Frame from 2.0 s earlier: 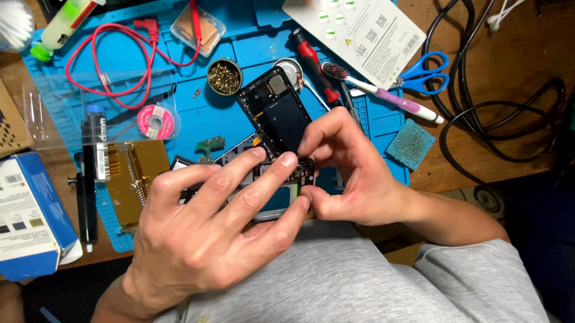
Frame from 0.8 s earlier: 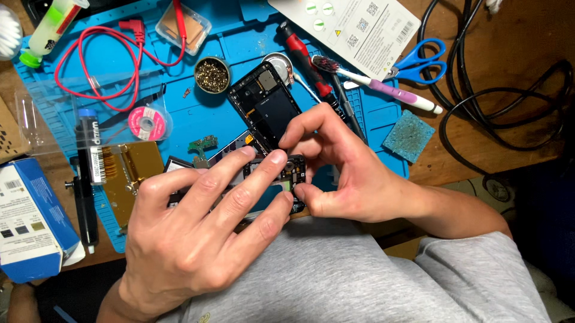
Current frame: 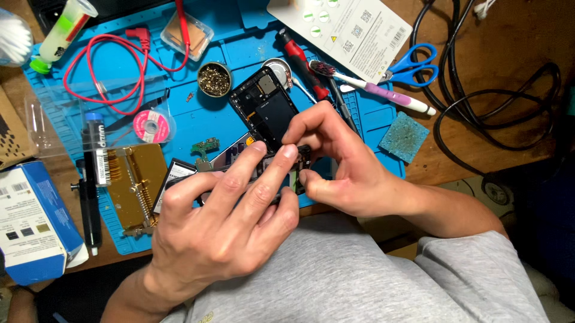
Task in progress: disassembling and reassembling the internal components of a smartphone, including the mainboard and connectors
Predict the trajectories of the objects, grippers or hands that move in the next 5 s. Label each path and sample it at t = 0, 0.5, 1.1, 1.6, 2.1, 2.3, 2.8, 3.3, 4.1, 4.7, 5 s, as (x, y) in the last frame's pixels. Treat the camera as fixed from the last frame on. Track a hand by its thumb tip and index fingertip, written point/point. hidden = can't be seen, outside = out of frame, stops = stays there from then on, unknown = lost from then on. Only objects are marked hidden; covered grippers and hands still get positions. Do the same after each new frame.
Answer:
black and silver phone midframe: (241, 184) (236, 184) (236, 186) (235, 186) (235, 187) (232, 189) (234, 195) (236, 198) (239, 187) (230, 145) (223, 142)
left hand: (283, 190)/(284, 200) (291, 182)/(292, 191) (284, 188)/(288, 195) (285, 191)/(288, 195) (286, 190)/(290, 197) (285, 195)/(287, 197) (286, 199)/(288, 208) (288, 204)/(291, 206) (291, 199)/(295, 200) (285, 186)/(295, 186) (270, 195)/(281, 194)
right hand: (307, 173)/(293, 142) (295, 175)/(284, 141) (295, 180)/(279, 147) (294, 181)/(281, 147) (296, 184)/(283, 150) (296, 185)/(281, 151) (299, 190)/(283, 153) (295, 189)/(277, 150) (298, 184)/(282, 153) (291, 173)/(289, 131) (287, 181)/(282, 130)

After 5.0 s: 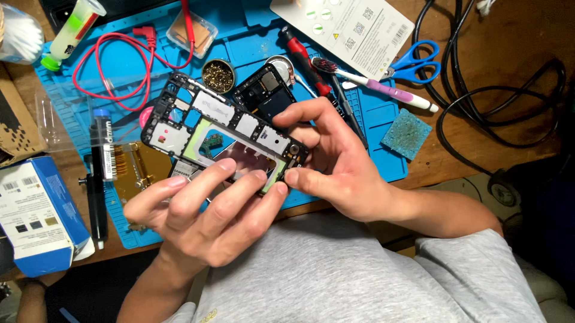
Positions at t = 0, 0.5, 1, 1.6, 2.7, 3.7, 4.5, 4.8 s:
black and silver phone midframe: (225, 136) (212, 156) (224, 142) (220, 169) (219, 177) (206, 173) (188, 195) (179, 197)
left hand: (270, 188)/(280, 188) (233, 223)/(249, 223) (208, 228)/(225, 229) (211, 238)/(220, 234) (218, 252)/(215, 239) (203, 242)/(221, 240) (256, 233)/(224, 160) (235, 232)/(216, 164)
right hand: (287, 175)/(282, 126) (279, 217)/(280, 172) (255, 227)/(273, 202) (260, 238)/(279, 201) (258, 238)/(270, 208) (264, 230)/(270, 194) (271, 198)/(270, 162) (260, 194)/(260, 156)

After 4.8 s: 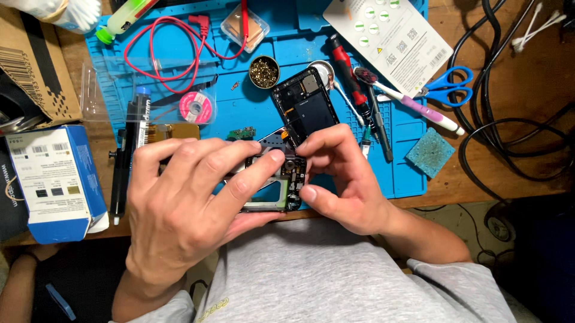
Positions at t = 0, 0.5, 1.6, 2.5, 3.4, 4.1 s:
black and silver phone midframe: (234, 180) (240, 181) (241, 183) (245, 183) (245, 181) (251, 181)
left hand: (290, 219)/(277, 153) (299, 208)/(280, 152) (297, 207)/(283, 154) (307, 209)/(288, 153) (304, 202)/(285, 153) (295, 194)/(301, 201)

